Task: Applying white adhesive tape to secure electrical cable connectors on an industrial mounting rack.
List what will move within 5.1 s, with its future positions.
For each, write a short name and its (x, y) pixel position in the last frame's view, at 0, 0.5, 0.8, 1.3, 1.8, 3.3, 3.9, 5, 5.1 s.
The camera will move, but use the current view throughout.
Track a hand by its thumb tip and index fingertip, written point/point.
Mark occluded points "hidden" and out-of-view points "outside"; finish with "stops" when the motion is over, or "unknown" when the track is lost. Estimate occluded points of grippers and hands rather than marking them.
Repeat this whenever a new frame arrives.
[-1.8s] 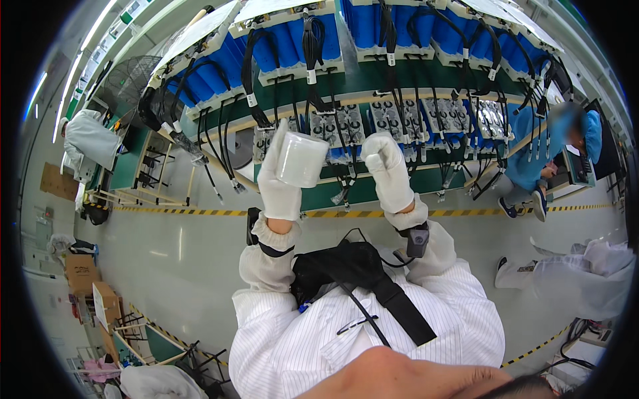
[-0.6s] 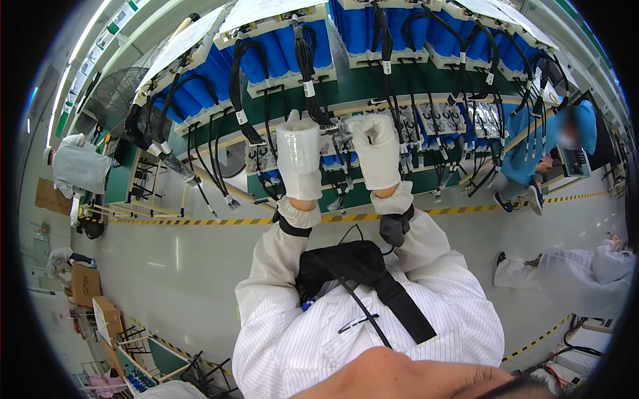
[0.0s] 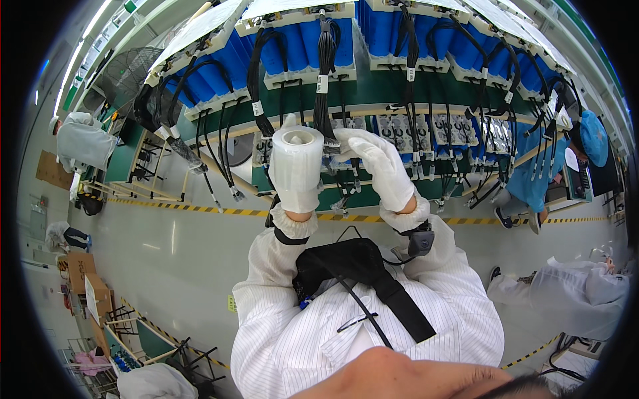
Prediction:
roll of translucent white tape: (297, 158) (308, 128) (331, 163) (322, 161) (312, 163) (290, 181) (268, 148) (267, 121) (268, 122)
black cable bundle with connector: (323, 85) (331, 76) (331, 75) (320, 84) hidden (298, 83) (302, 82) (317, 78) (317, 78)
black cable bundle with connector: (257, 104) (257, 104) (257, 104) (266, 100) hidden (275, 92) (277, 89) (291, 83) (291, 84)
left hand: (300, 153)/(288, 127) (326, 138)/(333, 133) (335, 172)/(348, 180) (286, 132)/(281, 133) (290, 134)/(279, 133) (289, 178)/(266, 166) (273, 147)/(256, 125) (285, 136)/(284, 114) (285, 137)/(289, 119)
right hand: (346, 146)/(335, 134) (329, 138)/(330, 133) (327, 136)/(327, 126) (314, 129)/(314, 127) (296, 141)/(301, 133) (276, 142)/(283, 145) (285, 138)/(278, 136) (291, 133)/(297, 111) (289, 132)/(295, 106)

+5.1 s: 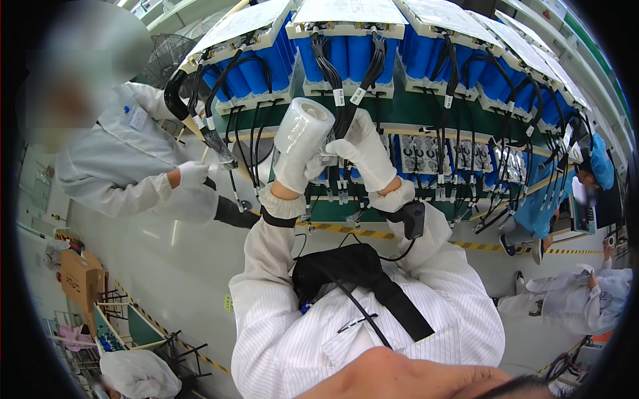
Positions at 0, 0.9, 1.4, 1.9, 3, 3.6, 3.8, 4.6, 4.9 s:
roll of translucent white tape: (305, 128) (360, 147) (361, 151) (372, 159) (297, 137) (292, 143) (308, 140) (364, 138) (366, 139)
black cable bundle with connector: (360, 93) (351, 88) (344, 90) (352, 96) (366, 66) (342, 94) (358, 90) stops
black cable bundle with connector: (338, 95) (323, 91) (318, 94) (328, 97) (317, 60) (310, 100) (327, 95) (331, 99) (334, 94)
left hand: (319, 145)/(326, 128) (318, 146)/(327, 140) (326, 149)/(316, 147) (327, 157)/(318, 126) (301, 154)/(294, 123) (291, 153)/(330, 140) (309, 154)/(344, 147) (324, 158)/(338, 154) (328, 156)/(323, 137)
right hand: (328, 142)/(333, 116) (364, 133)/(370, 100) (355, 147)/(381, 100) (355, 157)/(382, 111) (300, 146)/(287, 107) (351, 116)/(330, 99) (334, 127)/(297, 106) (369, 126)/(346, 114) (363, 129)/(372, 95)

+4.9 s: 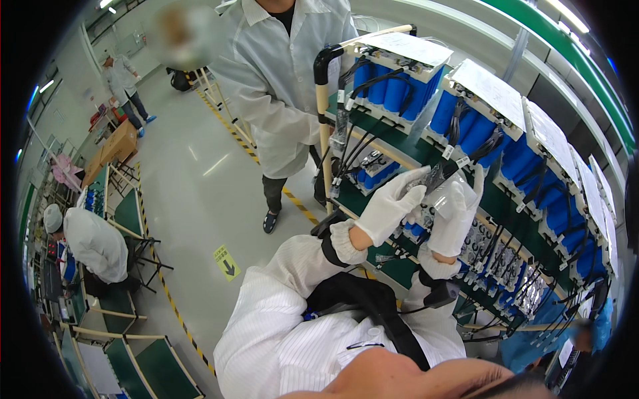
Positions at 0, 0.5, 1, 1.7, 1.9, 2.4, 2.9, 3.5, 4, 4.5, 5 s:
roll of translucent white tape: (451, 196) (460, 196) (411, 176) (432, 177) (455, 195) (456, 200) (442, 201) (459, 239) (468, 256) (461, 279) (452, 267)
left hand: (420, 189)/(423, 173) (430, 210)/(429, 166) (404, 188)/(417, 173) (410, 190)/(432, 200) (409, 182)/(420, 193) (446, 192)/(446, 187) (434, 182)/(432, 171) (442, 165)/(446, 186) (383, 221)/(389, 232) (339, 196)/(340, 194) (353, 195)/(358, 195)
right hand: (456, 187)/(474, 167) (444, 194)/(497, 180) (444, 182)/(465, 162) (457, 184)/(431, 164) (467, 189)/(448, 172) (448, 187)/(477, 174) (445, 189)/(463, 176) (478, 237)/(479, 213) (489, 256)/(486, 227) (478, 269)/(480, 239) (449, 251)/(461, 232)

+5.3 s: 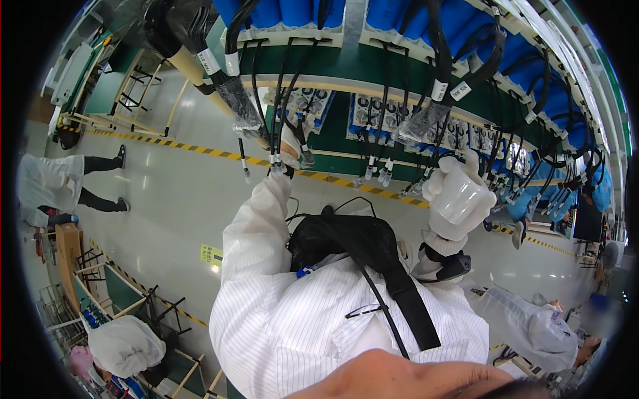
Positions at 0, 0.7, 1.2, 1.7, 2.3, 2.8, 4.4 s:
roll of translucent white tape: (461, 204) (460, 212) (460, 229) (453, 224) (451, 231) (473, 242) (500, 195)
left hand: (295, 119)/(303, 114) (282, 139)/(280, 137) (278, 121)/(276, 121) (298, 151)/(290, 147) (283, 167)/(284, 167) (282, 165)/(279, 168) (509, 195)/(507, 160)
right hand: (474, 180)/(458, 148) (473, 204)/(464, 168) (469, 225)/(466, 191) (482, 237)/(463, 181) (484, 240)/(468, 187) (494, 230)/(489, 201) (515, 203)/(526, 204)

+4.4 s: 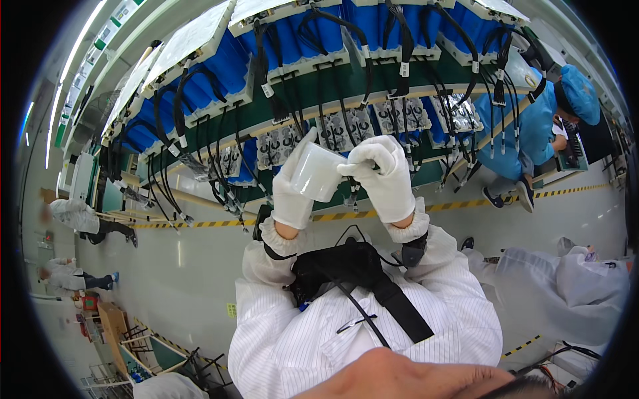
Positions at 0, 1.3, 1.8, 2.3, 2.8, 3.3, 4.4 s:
roll of translucent white tape: (318, 172) (332, 154) (330, 122) (321, 127) (323, 144) (321, 128) (332, 127)
black cable bundle with connector: (365, 54) (365, 54) (365, 54) (354, 58) (359, 52) (357, 50) (355, 40)
left hand: (322, 166)/(313, 133) (324, 144)/(308, 119) (323, 111)/(324, 90) (320, 119)/(315, 99) (313, 134)/(311, 107) (328, 120)/(317, 96) (338, 126)/(356, 136)
right hand: (343, 169)/(355, 160) (354, 155)/(348, 152) (378, 109)/(374, 114) (372, 115)/(377, 123) (385, 110)/(390, 117) (357, 108)/(361, 103) (334, 95)/(328, 90)

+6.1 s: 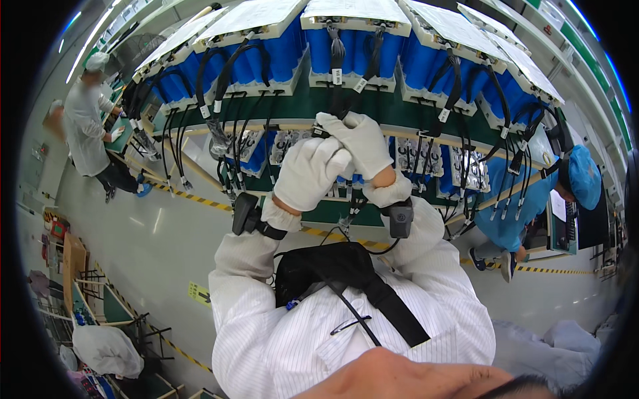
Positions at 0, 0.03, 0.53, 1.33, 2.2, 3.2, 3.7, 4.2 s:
roll of translucent white tape: hidden hidden (288, 114) (338, 172) (328, 106) (321, 109) (317, 110) (373, 125)
black cable bundle with connector: (336, 77) (339, 77) (347, 73) (340, 74) (347, 67) (335, 76) (342, 77) (349, 77)
left hand: (334, 171)/(350, 155) (334, 169)/(349, 153) (297, 112)/(270, 106) (329, 169)/(333, 153) (332, 154)/(349, 149) (348, 148)/(337, 113) (323, 132)/(354, 126) (322, 127)/(332, 121)
right hand: (322, 118)/(325, 127) (324, 117)/(327, 127) (330, 114)/(328, 127) (339, 127)/(348, 127) (343, 108)/(324, 84) (318, 139)/(329, 105) (353, 112)/(336, 97) (382, 121)/(384, 96)

